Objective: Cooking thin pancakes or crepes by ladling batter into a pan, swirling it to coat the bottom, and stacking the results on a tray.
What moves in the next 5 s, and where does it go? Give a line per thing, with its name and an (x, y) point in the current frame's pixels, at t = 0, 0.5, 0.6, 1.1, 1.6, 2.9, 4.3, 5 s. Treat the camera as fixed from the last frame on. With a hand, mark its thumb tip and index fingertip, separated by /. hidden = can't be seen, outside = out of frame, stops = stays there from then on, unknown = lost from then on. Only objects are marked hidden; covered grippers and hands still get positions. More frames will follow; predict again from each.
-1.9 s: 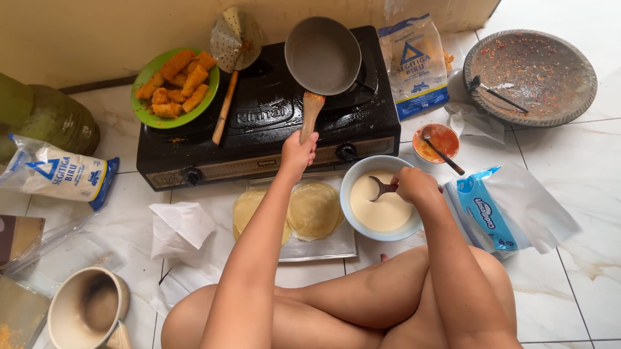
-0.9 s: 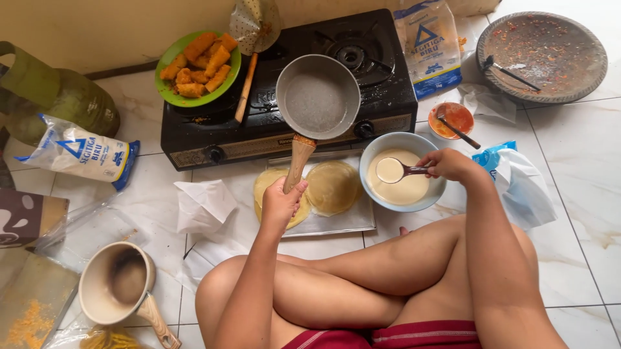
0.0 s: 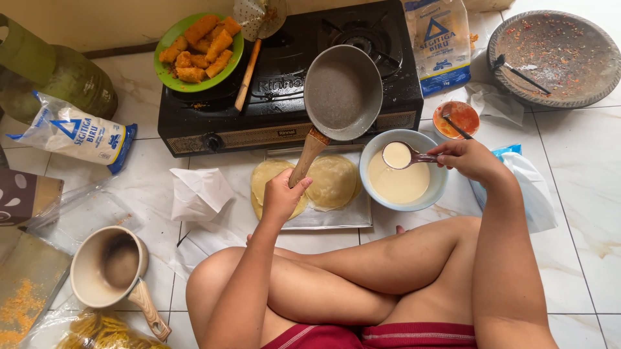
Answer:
small gray frying pan with wooden handle: (342, 96) (315, 89) (308, 90) (344, 100) (350, 103) (334, 99) (355, 115) (374, 128)
dark brown ladle: (414, 156) (413, 151) (413, 150) (417, 146) (415, 151) (400, 163) (420, 153) (420, 154)
left hand: (310, 179)/(299, 188) (300, 172)/(296, 182) (297, 175)/(295, 180) (315, 181)/(311, 185) (317, 182)/(310, 187) (306, 179)/(302, 183) (320, 188)/(315, 193) (335, 194)/(329, 198)
right hand: (442, 160)/(428, 155) (438, 151)/(427, 152) (433, 148)/(429, 148) (433, 129)/(442, 145) (426, 136)/(439, 150) (415, 159)/(416, 160) (437, 149)/(440, 154) (435, 149)/(439, 158)

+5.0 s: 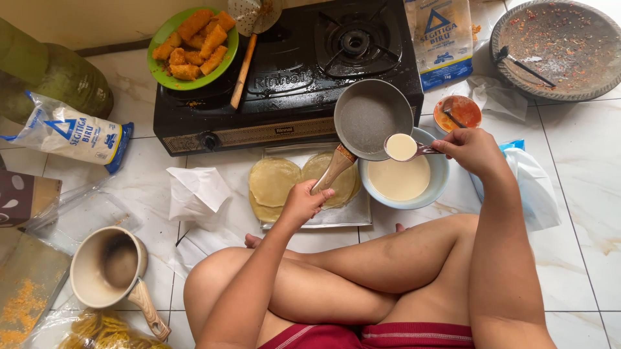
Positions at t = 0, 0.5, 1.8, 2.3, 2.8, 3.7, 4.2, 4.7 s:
small gray frying pan with wooden handle: (372, 122) (378, 126) (377, 124) (374, 121) (368, 115) (388, 107) (414, 80) (409, 78)
dark brown ladle: (418, 148) (419, 135) (423, 127) (440, 154) (423, 169) (431, 170) stops
left hand: (333, 191)/(326, 194) (338, 194)/(330, 198) (336, 192)/(330, 196) (335, 191)/(327, 195) (334, 191)/(330, 193) (359, 193)/(358, 188) (295, 163)/(296, 163) (287, 160)/(289, 158)
right hand: (434, 143)/(438, 153) (436, 133)/(443, 137) (437, 143)/(444, 134) (459, 150)/(463, 162) (444, 165)/(447, 162) (346, 175)/(340, 176) (386, 146)/(386, 146) (392, 146)/(392, 148)

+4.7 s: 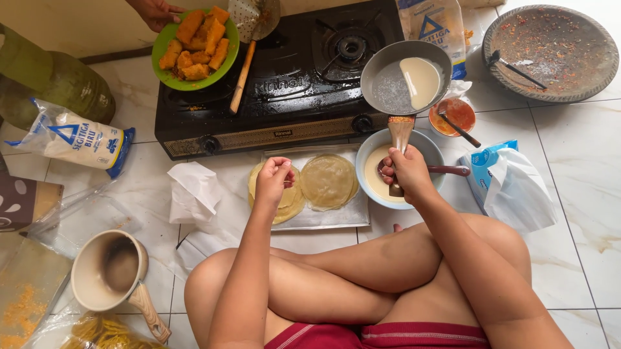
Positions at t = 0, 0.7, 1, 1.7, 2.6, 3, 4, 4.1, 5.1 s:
small gray frying pan with wooden handle: (406, 82) (396, 73) (396, 62) (358, 78) (382, 89) (384, 76) (344, 93) (344, 99) (368, 74)
right hand: (391, 149)/(391, 150) (385, 149)/(386, 152) (379, 149)/(381, 152) (366, 159)/(369, 165) (392, 159)/(395, 164) (395, 156)/(404, 160) (377, 162)/(375, 169) (378, 162)/(377, 170) (381, 158)/(383, 156)

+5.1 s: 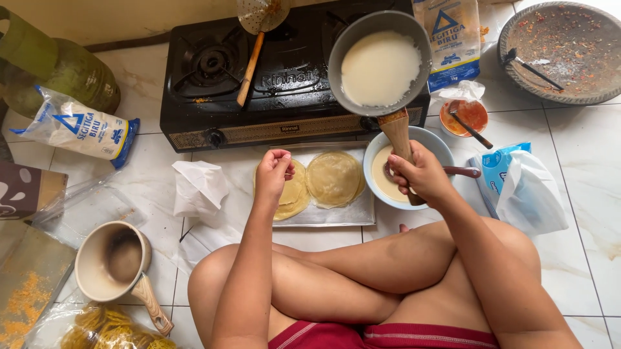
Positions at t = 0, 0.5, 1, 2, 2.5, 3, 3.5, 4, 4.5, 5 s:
small gray frying pan with wooden handle: (380, 69) (362, 66) (353, 94) (365, 73) (350, 76) (331, 101) (329, 114) (341, 99) (348, 94) (351, 79)
left hand: (287, 156)/(288, 154) (288, 156)/(288, 154) (287, 155)/(288, 153) (288, 155)/(288, 152) (298, 158)/(303, 157) (304, 160)/(309, 159) (301, 158)/(305, 158) stops
right hand: (390, 156)/(392, 154) (370, 163)/(372, 166) (378, 153)/(372, 162) (376, 161)/(379, 155) (362, 169)/(367, 168) (363, 169)/(359, 177) (359, 175)/(359, 175) (362, 174)/(363, 170) (365, 169)/(365, 166) (363, 165)/(365, 163)

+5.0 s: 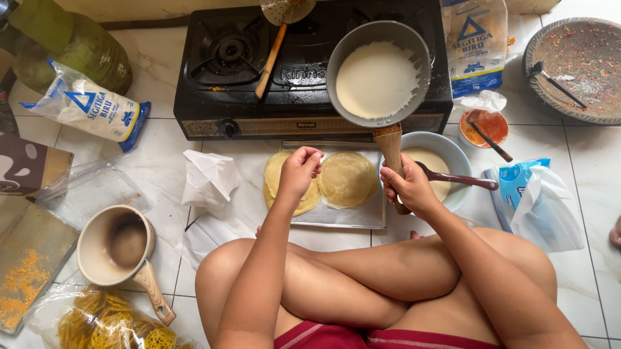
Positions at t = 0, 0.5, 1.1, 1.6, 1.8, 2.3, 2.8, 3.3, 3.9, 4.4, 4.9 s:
small gray frying pan with wooden handle: (378, 79) (381, 75) (363, 106) (369, 103) (374, 95) (384, 69) (366, 93) (357, 112) (373, 106) (398, 72) (413, 57)
right hand: (382, 168)/(384, 166) (393, 163)/(384, 168) (386, 170)/(378, 172) (384, 173)/(379, 170) (383, 172)/(379, 167) (382, 171)/(383, 161) (394, 166)/(381, 170) (399, 170)/(380, 171) (397, 180)/(383, 167) (389, 175)/(389, 154) (395, 165)/(398, 163)

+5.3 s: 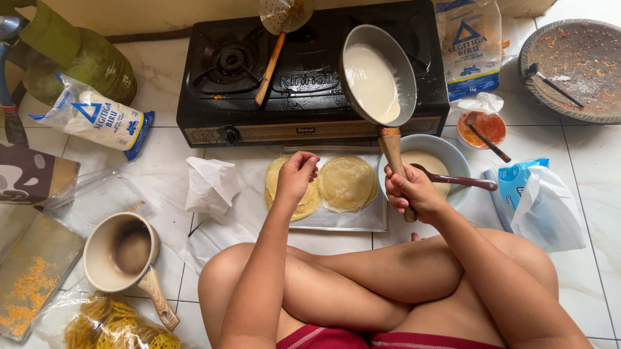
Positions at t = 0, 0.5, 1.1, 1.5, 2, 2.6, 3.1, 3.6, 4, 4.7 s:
small gray frying pan with wooden handle: (379, 80) (376, 103) (389, 92) (394, 75) (405, 60) (379, 94) (371, 98) (376, 106) (372, 117) (376, 95)
right hand: (391, 172)/(388, 174) (396, 167)/(387, 170) (386, 169)/(388, 164) (385, 172)/(394, 162) (390, 170)/(395, 163) (388, 171)/(386, 170) (381, 178)/(384, 174) (392, 172)/(392, 174) (402, 178)/(399, 182) (406, 170)/(397, 172)

